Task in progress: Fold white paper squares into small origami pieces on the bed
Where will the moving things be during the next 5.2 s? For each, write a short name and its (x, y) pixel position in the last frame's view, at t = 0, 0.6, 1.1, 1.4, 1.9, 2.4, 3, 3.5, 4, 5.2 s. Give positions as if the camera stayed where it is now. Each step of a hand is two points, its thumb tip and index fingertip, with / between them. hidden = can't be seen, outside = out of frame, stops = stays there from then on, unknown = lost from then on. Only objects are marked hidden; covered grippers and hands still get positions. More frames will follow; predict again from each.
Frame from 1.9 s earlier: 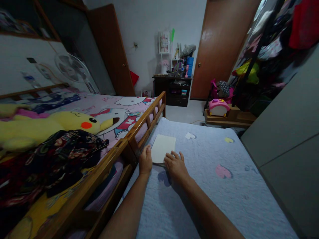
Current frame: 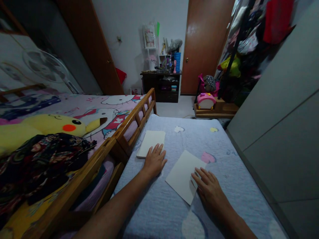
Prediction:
white paper sheet: (186, 175) (188, 168) (187, 177) stops
left hand: (165, 160)/(167, 153) (162, 178)/(175, 164) (178, 186)/(181, 190) (178, 180)/(179, 176) (176, 179)/(176, 167) (177, 178)/(180, 177) (176, 178)/(180, 175) (174, 181)/(178, 173) (175, 180)/(178, 172) (177, 177)/(178, 163)
right hand: (201, 185)/(191, 175) (204, 181)/(197, 178) (202, 193)/(196, 189) (200, 182)/(198, 187) (200, 179)/(202, 171) (200, 182)/(198, 182) (200, 182)/(197, 182) (199, 182)/(197, 181) (199, 182)/(197, 181) (199, 177)/(197, 168)

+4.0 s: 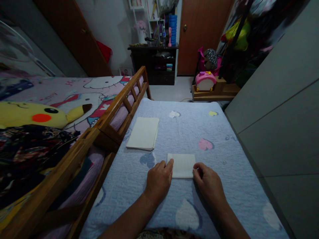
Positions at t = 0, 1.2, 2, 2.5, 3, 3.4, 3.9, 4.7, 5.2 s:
white paper sheet: (181, 165) (182, 165) (183, 180) (183, 182) (183, 180) (188, 168) (181, 171) stops
left hand: (169, 169)/(173, 160) (171, 167)/(173, 153) (170, 175)/(170, 159) (174, 179)/(172, 155) (175, 168)/(178, 165) (172, 171)/(177, 168) (170, 179)/(172, 172) (169, 173)/(172, 167) (168, 173)/(171, 164)
right hand: (195, 170)/(193, 169) (195, 166)/(193, 156) (198, 164)/(197, 158) (193, 165)/(190, 153) (196, 158)/(193, 156) (202, 170)/(195, 166) (197, 180)/(192, 181) (194, 172)/(191, 168) (194, 172)/(192, 167)

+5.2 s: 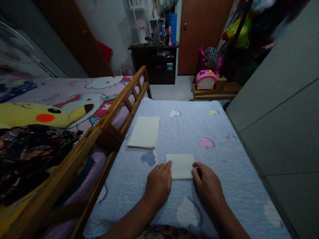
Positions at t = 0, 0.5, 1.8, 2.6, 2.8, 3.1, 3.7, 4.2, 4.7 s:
left hand: (168, 171)/(172, 162) (167, 172)/(170, 160) (166, 173)/(171, 161) (166, 173)/(171, 162) (166, 173)/(171, 161) (166, 173)/(171, 161) (176, 176)/(177, 174) (164, 187)/(172, 181) (161, 188)/(168, 181)
right hand: (195, 170)/(192, 165) (194, 172)/(192, 166) (195, 172)/(192, 165) (195, 172)/(192, 165) (194, 172)/(192, 165) (194, 172)/(192, 165) (190, 173)/(187, 173) (186, 186)/(175, 176) (191, 190)/(182, 179)

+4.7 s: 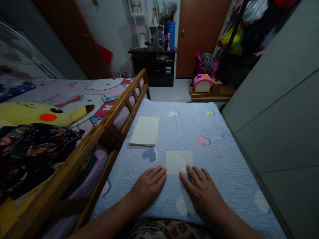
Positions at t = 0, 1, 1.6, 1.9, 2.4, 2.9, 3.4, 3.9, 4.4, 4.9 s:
white paper sheet: (179, 162) (179, 162) (179, 162) (179, 162) (179, 162) (179, 161) (179, 160) (179, 159) (178, 155) (180, 163)
left hand: (162, 182)/(168, 176) (148, 148)/(150, 139) (147, 143)/(150, 140) (144, 144)/(151, 140) (146, 147)/(153, 140) (176, 176)/(179, 173) (175, 166)/(174, 169) (177, 169)/(176, 173) (180, 166)/(181, 165) (172, 171)/(173, 171)
right hand: (190, 184)/(180, 174) (211, 181)/(200, 172) (210, 180)/(200, 173) (210, 180)/(200, 173) (206, 177)/(198, 170) (191, 171)/(186, 170) (189, 170)/(185, 168) (188, 170)/(184, 170) (187, 169)/(182, 161) (182, 178)/(179, 178)

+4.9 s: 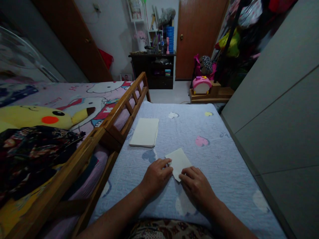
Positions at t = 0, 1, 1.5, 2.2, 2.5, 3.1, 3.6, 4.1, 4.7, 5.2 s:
left hand: (171, 172)/(173, 172) (172, 169)/(172, 170) (171, 173)/(175, 169) (174, 176)/(177, 177) (167, 177)/(171, 178) (166, 171)/(168, 170) (166, 172)/(170, 170) (166, 173)/(170, 168) (166, 171)/(170, 165) (166, 171)/(169, 165)
right hand: (182, 179)/(178, 179) (184, 167)/(185, 172) (184, 167)/(185, 171) (189, 178)/(182, 173) (187, 178)/(184, 179) (184, 166)/(185, 169) (184, 165)/(185, 169) stops

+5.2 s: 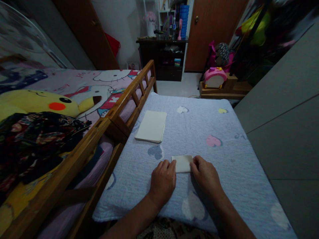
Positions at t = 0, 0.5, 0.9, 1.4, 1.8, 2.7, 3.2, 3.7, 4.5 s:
left hand: (172, 169)/(176, 163) (174, 170)/(178, 166) (175, 178)/(180, 170) (176, 187)/(179, 173) (176, 186)/(180, 173) (178, 184)/(182, 173) (173, 184)/(179, 173) (172, 183)/(178, 175) (178, 172)/(179, 168)
right hand: (193, 163)/(193, 166) (192, 163)/(192, 166) (193, 163)/(193, 161) (194, 164)/(194, 160) (194, 164)/(194, 161) (195, 166)/(194, 168) (182, 168)/(188, 167) (193, 170)/(199, 165) (198, 167)/(194, 160)

